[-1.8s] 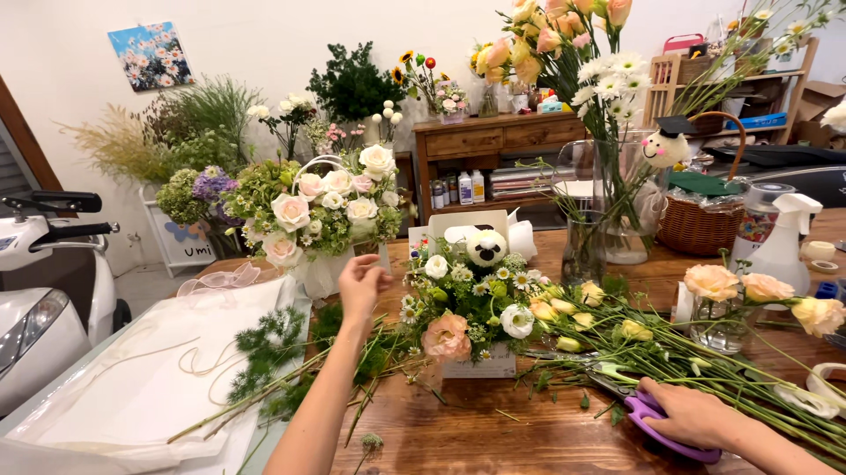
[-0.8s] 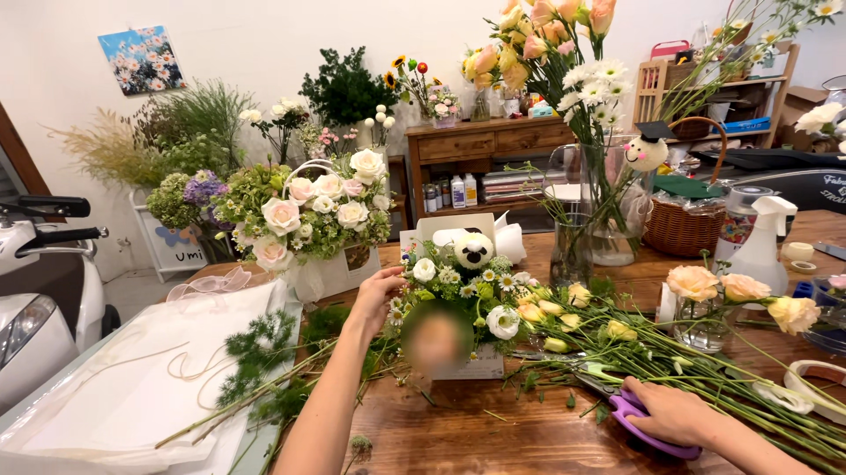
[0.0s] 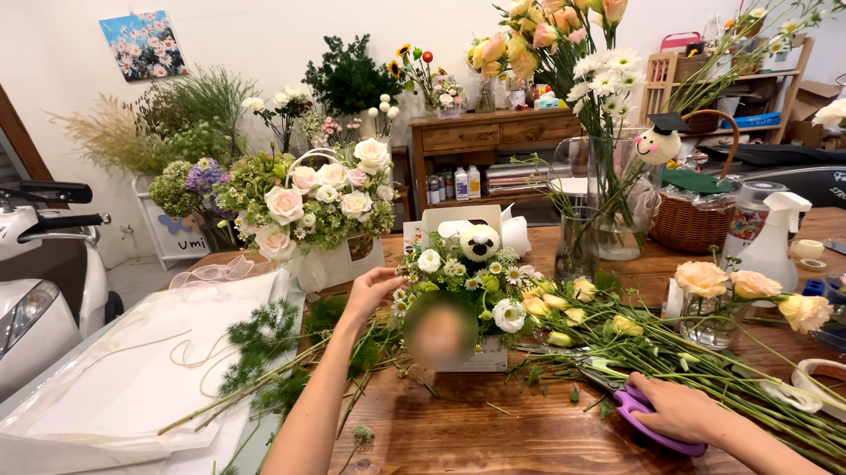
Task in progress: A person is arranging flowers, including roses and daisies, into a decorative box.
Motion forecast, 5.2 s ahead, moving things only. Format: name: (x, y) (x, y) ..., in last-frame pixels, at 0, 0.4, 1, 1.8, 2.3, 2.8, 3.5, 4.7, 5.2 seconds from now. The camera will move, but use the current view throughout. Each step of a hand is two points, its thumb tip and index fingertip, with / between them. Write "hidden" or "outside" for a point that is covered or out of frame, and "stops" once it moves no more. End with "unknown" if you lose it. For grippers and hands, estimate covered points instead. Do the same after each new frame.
left hand: (404, 278)/(401, 272) (392, 279)/(395, 277) (418, 351)/(427, 337) (451, 338)/(441, 324) (419, 313)/(424, 306) (409, 290)/(409, 282) (389, 298)/(386, 286) (473, 309)/(468, 306) (463, 301)/(464, 304)
right hand: (630, 413)/(634, 394) (629, 412)/(634, 394) (629, 408)/(628, 385) (554, 371)/(547, 345) (519, 362)/(514, 343) (501, 360)/(509, 351) (522, 422)/(513, 386) (529, 428)/(518, 391) (536, 442)/(521, 396)

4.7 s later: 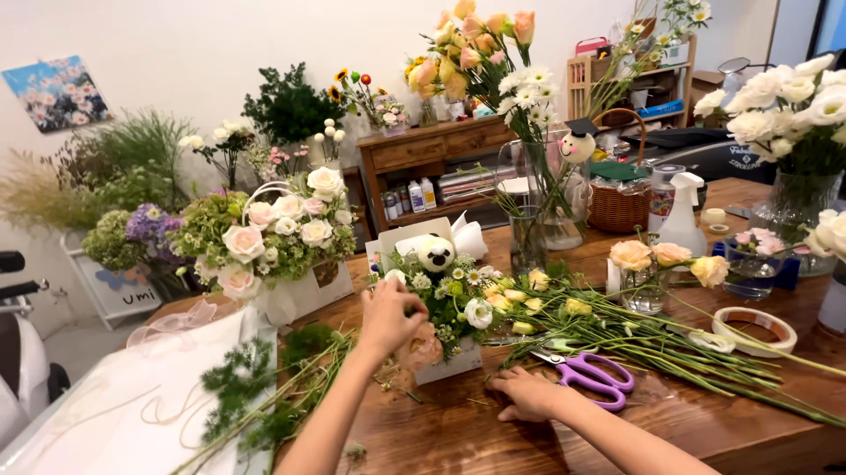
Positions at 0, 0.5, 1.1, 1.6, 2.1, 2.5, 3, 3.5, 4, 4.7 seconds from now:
left hand: (431, 317)/(426, 315) (421, 311)/(423, 313) (432, 308)/(429, 310) (422, 321)/(419, 328) (430, 331)/(418, 338) (437, 328)/(428, 335) (391, 282)/(406, 281) (418, 290)/(420, 296) (430, 300)/(435, 295) (407, 300)/(415, 278)

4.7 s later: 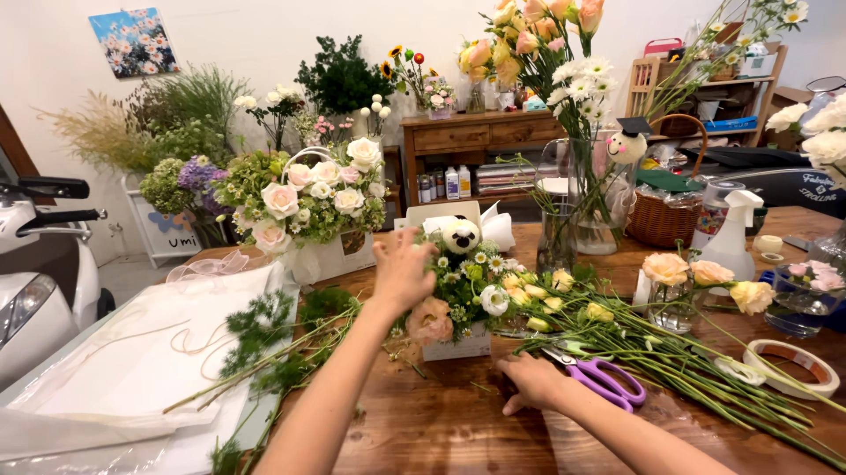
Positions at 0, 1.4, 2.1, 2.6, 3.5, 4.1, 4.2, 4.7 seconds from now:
left hand: (427, 274)/(437, 254) (390, 378)/(394, 356) (391, 363)/(399, 354) (393, 368)/(404, 357) (384, 383)/(399, 358) (391, 384)/(404, 354) (391, 388)/(404, 353) (383, 395)/(399, 371)
right hand: (506, 417)/(498, 367) (547, 434)/(533, 391) (543, 431)/(527, 385) (548, 414)/(534, 389) (533, 393)/(531, 395) (538, 413)/(518, 383) (551, 428)/(512, 374) (555, 444)/(517, 387)

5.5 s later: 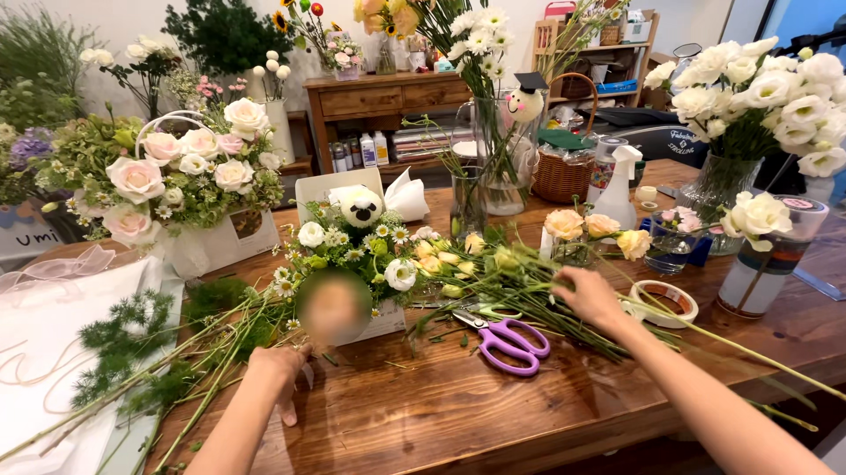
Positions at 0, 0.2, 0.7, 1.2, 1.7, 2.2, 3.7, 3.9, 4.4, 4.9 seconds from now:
purple-handled scissors: (500, 338) (500, 338) (500, 338) (500, 338) (500, 338) (500, 338) (492, 334) (505, 326) (554, 285) (540, 274)
long green stem with buds: (611, 298) (621, 287) (597, 280) (576, 288) (568, 292) (568, 292) (526, 306) (525, 301) (534, 311) (520, 303)
left hand: (292, 426)/(311, 343) (294, 428)/(312, 343) (298, 427)/(315, 343) (294, 416)/(313, 341) (294, 395)/(312, 343) (297, 376)/(312, 344) (478, 238)/(481, 240) (475, 233)/(473, 239) (474, 238)/(466, 243) (479, 242)/(472, 245)
right hand: (547, 291)/(550, 286) (546, 267)/(548, 259) (525, 257)/(532, 252) (523, 261)/(522, 269) (538, 253)/(536, 255) (538, 251)/(536, 255) (498, 364)/(488, 330) (516, 347)/(501, 316) (550, 314)/(547, 278) (533, 305)/(534, 268)

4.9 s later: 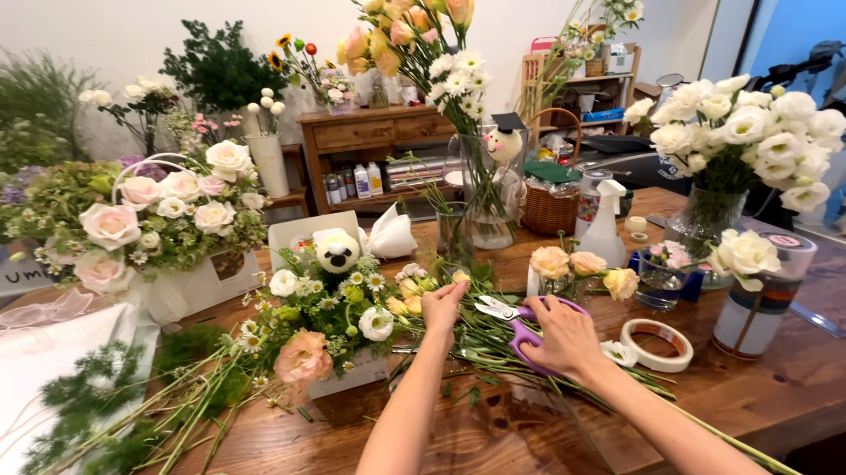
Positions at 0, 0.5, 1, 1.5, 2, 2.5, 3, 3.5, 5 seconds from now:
purple-handled scissors: (526, 322) (513, 323) (451, 390) (458, 401) (459, 400) (461, 404) (463, 404) (460, 405) (455, 411)
short green sprig with buds: (446, 231) (449, 232) (387, 186) (205, 287) (281, 327) (288, 343) (291, 343) (279, 339) (303, 259)
left hand: (469, 281)/(462, 282) (473, 282)/(464, 282) (418, 244)/(426, 234) (216, 326)/(216, 324) (278, 367)/(271, 367) (295, 376)/(291, 378) (306, 378)/(300, 376) (279, 368)/(277, 372) (304, 254)/(314, 244)
right hand: (524, 347)/(524, 308) (515, 344)/(517, 313) (451, 404)/(452, 385) (462, 420)/(451, 387) (466, 422)/(454, 389) (466, 426)/(454, 388) (470, 426)/(456, 387) (466, 427)/(454, 389) (400, 302)/(398, 290)

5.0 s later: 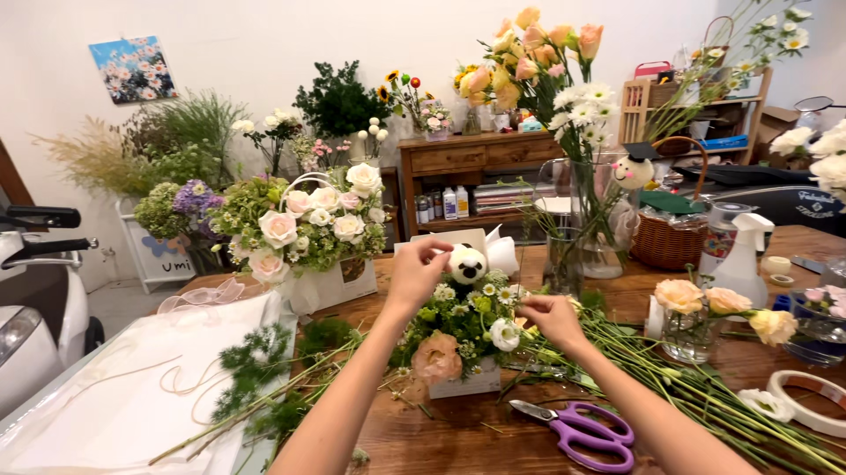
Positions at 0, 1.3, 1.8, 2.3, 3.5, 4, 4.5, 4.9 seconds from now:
short green sprig with buds: (447, 261) (424, 282) (423, 284) (421, 283) (410, 270) (410, 283) (420, 287) (420, 272)
left hand: (449, 256)/(456, 249) (420, 283)/(428, 279) (419, 286)/(428, 281) (416, 285)/(426, 280) (398, 264)/(401, 258) (367, 275)/(369, 269) (418, 297)/(418, 291) (415, 307)/(424, 304)
right hand: (517, 312)/(514, 300) (504, 341)/(505, 344) (505, 344)/(506, 348) (508, 356)/(511, 357) (430, 292)/(418, 280) (434, 312)/(430, 310) (442, 315)/(438, 310) (424, 300)/(426, 296)

